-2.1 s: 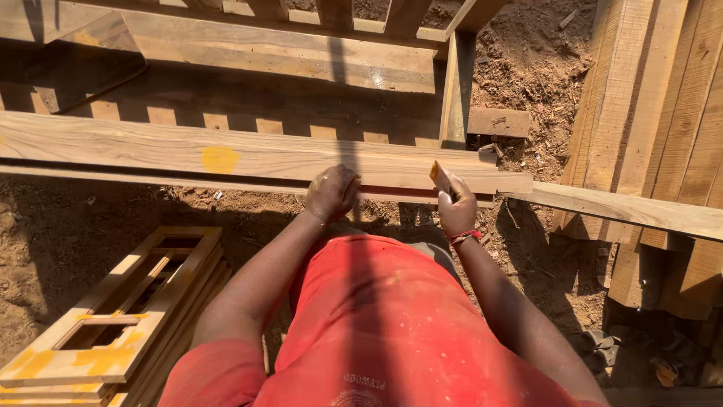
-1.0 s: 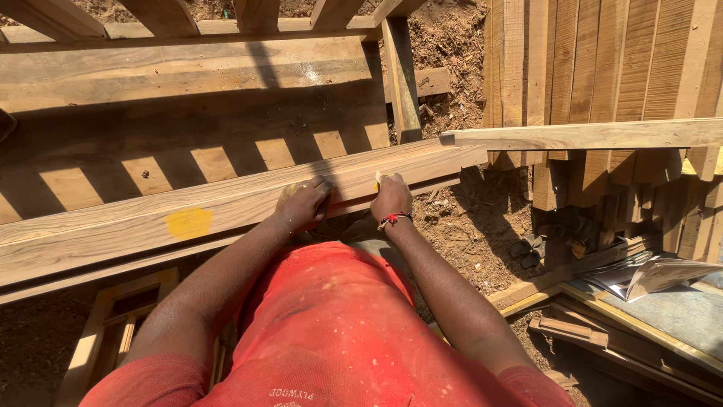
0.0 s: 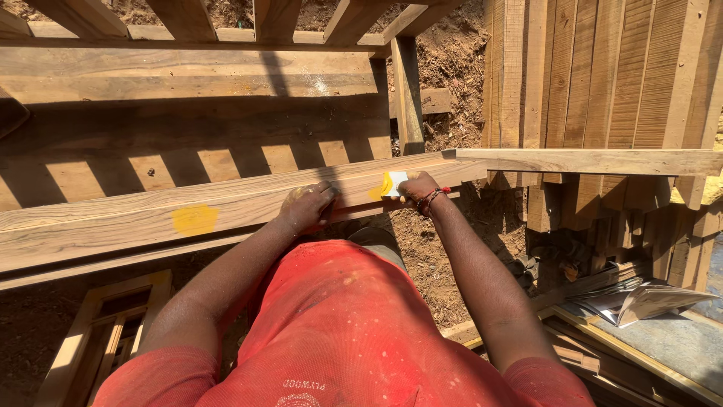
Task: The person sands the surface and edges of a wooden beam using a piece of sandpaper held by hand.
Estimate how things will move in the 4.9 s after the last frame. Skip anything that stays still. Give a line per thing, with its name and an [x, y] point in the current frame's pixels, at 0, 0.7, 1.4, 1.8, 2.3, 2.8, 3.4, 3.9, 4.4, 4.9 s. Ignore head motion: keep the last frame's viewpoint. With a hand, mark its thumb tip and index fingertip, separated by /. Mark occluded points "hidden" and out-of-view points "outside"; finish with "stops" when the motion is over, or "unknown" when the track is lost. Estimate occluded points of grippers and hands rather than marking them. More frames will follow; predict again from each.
small white scraper card with yellow putty: [393, 184] [382, 195] [396, 185] [380, 189] [430, 205] [446, 220] [451, 197] [473, 192] [466, 194] [505, 181]
left hand: [327, 217]/[337, 193] [325, 208]/[332, 192] [318, 220]/[331, 196] [334, 217]/[345, 194] [338, 197]/[346, 179] [409, 198]/[409, 176] [246, 225]/[219, 217] [460, 204]/[451, 184] [266, 228]/[234, 212] [480, 219]/[492, 199]
right hand: [401, 191]/[403, 192] [387, 216]/[377, 193] [398, 195]/[399, 190] [383, 198]/[383, 193] [433, 210]/[429, 199] [449, 229]/[446, 217] [457, 204]/[452, 190] [477, 198]/[474, 185] [468, 200]/[469, 185] [506, 189]/[510, 173]

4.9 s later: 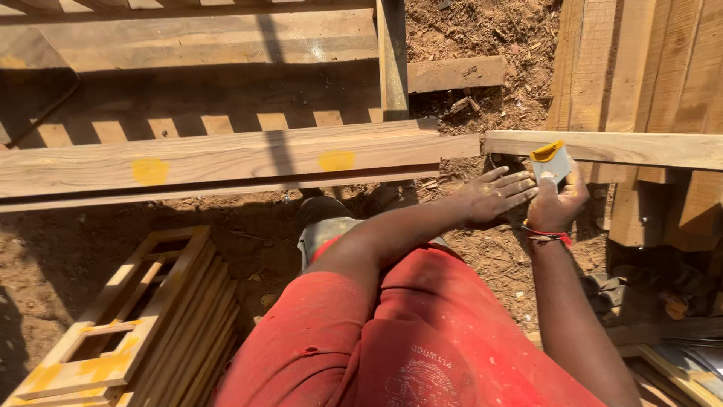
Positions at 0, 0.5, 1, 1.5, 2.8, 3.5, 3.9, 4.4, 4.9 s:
small white scraper card with yellow putty: [550, 163] [585, 210] [574, 240] [573, 170] [421, 185] [438, 180] [440, 180] [407, 181] [459, 250]
left hand: [511, 214]/[536, 189] [367, 154]/[352, 149] [528, 111]/[525, 105] [249, 188]/[199, 200] [330, 189]/[333, 167] [314, 179]/[320, 157] [306, 179]/[314, 157] [326, 172]/[333, 153] [402, 176]/[431, 159]
right hand: [549, 174]/[561, 151] [581, 220]/[591, 205] [569, 251]/[583, 237] [569, 176]/[574, 161] [428, 201]/[420, 186] [436, 192]/[440, 177] [433, 191]/[441, 179] [400, 191]/[406, 178] [460, 256]/[468, 242]

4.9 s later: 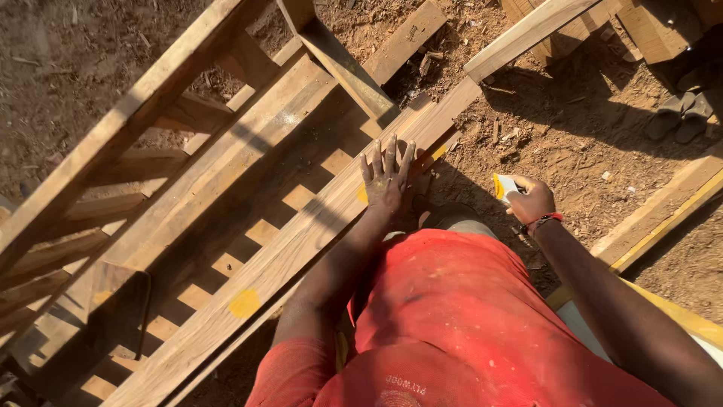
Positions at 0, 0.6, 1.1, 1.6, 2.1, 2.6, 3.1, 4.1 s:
small white scraper card with yellow putty: [505, 188] [540, 162] [389, 185] [386, 192] [412, 160] [382, 187] [377, 215] [356, 191]
left hand: [403, 174]/[413, 140] [486, 122]/[487, 78] [321, 201]/[305, 188] [329, 204]/[312, 188] [330, 204]/[319, 193] [335, 206]/[323, 194] [336, 209]/[321, 191] [211, 372]/[187, 403]
right hand: [511, 192]/[506, 174] [545, 169]/[542, 151] [410, 192]/[392, 182] [402, 212]/[384, 201] [422, 173]/[416, 156] [391, 194]/[386, 182] [383, 218]/[372, 209] [367, 193]/[355, 183]

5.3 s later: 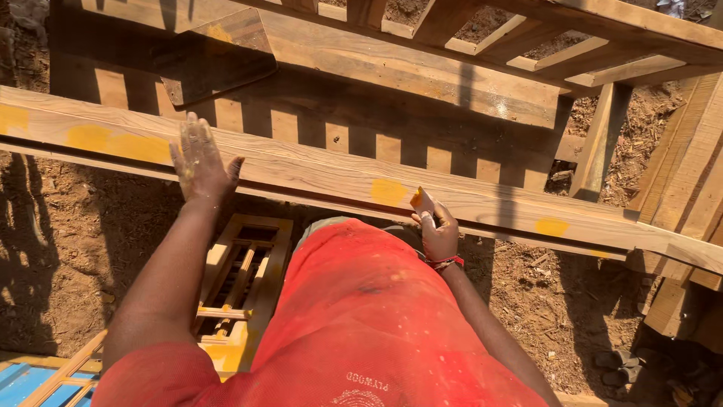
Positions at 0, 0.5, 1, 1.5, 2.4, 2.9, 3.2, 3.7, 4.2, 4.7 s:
small white scraper card with yellow putty: [423, 203] [403, 191] [396, 195] [416, 182] [415, 216] [384, 187] [363, 176] [317, 158] [350, 150] [285, 148]
left hand: [242, 152]/[198, 119] [337, 169]/[339, 134] [347, 163]/[359, 131] [347, 160]/[360, 134] [369, 176]/[384, 140] [221, 134]/[211, 92] [104, 147]/[52, 126] [264, 131]/[270, 98] [266, 134]/[282, 104] [262, 131]/[273, 94]
right hand: [425, 212]/[422, 199] [403, 211]/[403, 186] [393, 214]/[400, 196] [413, 191]/[420, 184] [421, 225]/[424, 210] [384, 197]/[386, 180] [363, 182]/[360, 167] [313, 184]/[312, 163] [351, 157]/[353, 154] [289, 162]/[290, 152]

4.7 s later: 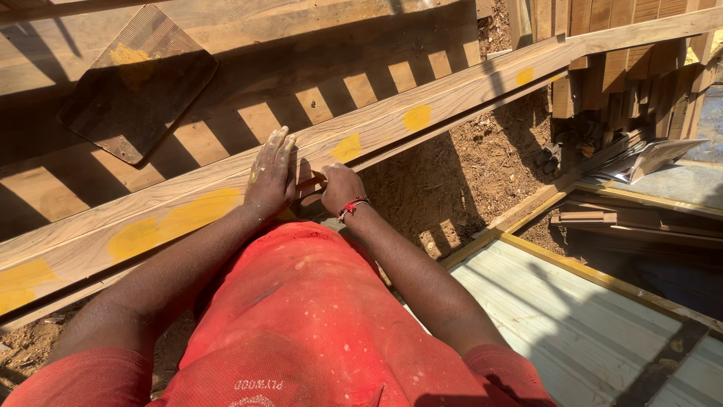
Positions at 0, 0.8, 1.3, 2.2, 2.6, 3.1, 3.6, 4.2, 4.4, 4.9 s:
small white scraper card with yellow putty: [320, 175] [357, 166] [402, 189] [355, 166] [363, 164] [391, 155] [409, 133] [350, 157] [312, 186] [385, 208]
left hand: [300, 175]/[291, 137] [297, 179]/[300, 145] [331, 177]/[336, 137] [295, 188]/[289, 158] [330, 203]/[331, 166] [329, 196]/[336, 165] [329, 185]/[337, 156] [311, 175]/[327, 152] [323, 180]/[331, 140] [358, 165]/[359, 126]
right hand: [334, 184]/[326, 175] [370, 174]/[360, 161] [404, 199]/[402, 183] [370, 178]/[357, 163] [376, 174]/[363, 162] [405, 166]/[393, 155] [411, 144]/[410, 129] [350, 169]/[344, 156] [317, 196]/[314, 191] [388, 217]/[387, 202]

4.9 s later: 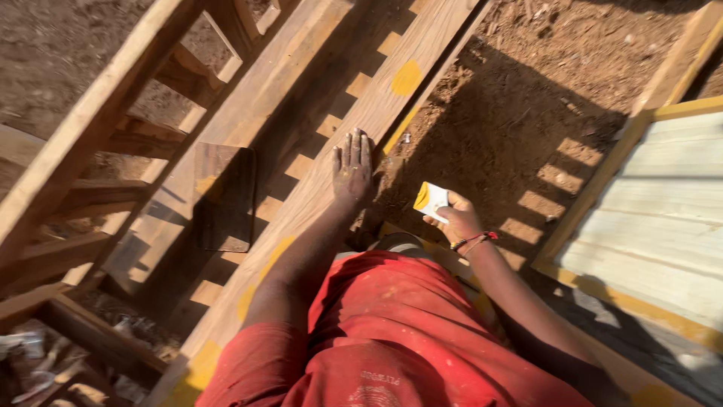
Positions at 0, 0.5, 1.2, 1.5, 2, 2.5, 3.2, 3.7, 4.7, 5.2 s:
small white scraper card with yellow putty: [432, 201] [362, 199] [321, 222] [305, 239] [235, 273] [261, 247] [212, 319] [224, 307] [212, 329] [301, 335]
left hand: [383, 174]/[364, 136] [246, 319]/[196, 312] [311, 286]/[281, 252] [201, 390]/[156, 372] [169, 339]/[122, 316] [186, 322]/[161, 292] [171, 320]/[147, 297] [165, 323]/[145, 299] [113, 376]/[90, 356] [249, 335]/[231, 305]
right hand: [438, 210]/[432, 193] [370, 200]/[358, 190] [328, 227]/[319, 214] [310, 244]/[300, 232] [253, 289]/[238, 281] [268, 253]/[264, 246] [229, 330]/[215, 318] [239, 319]/[229, 304] [217, 338]/[211, 324] [305, 344]/[300, 328]

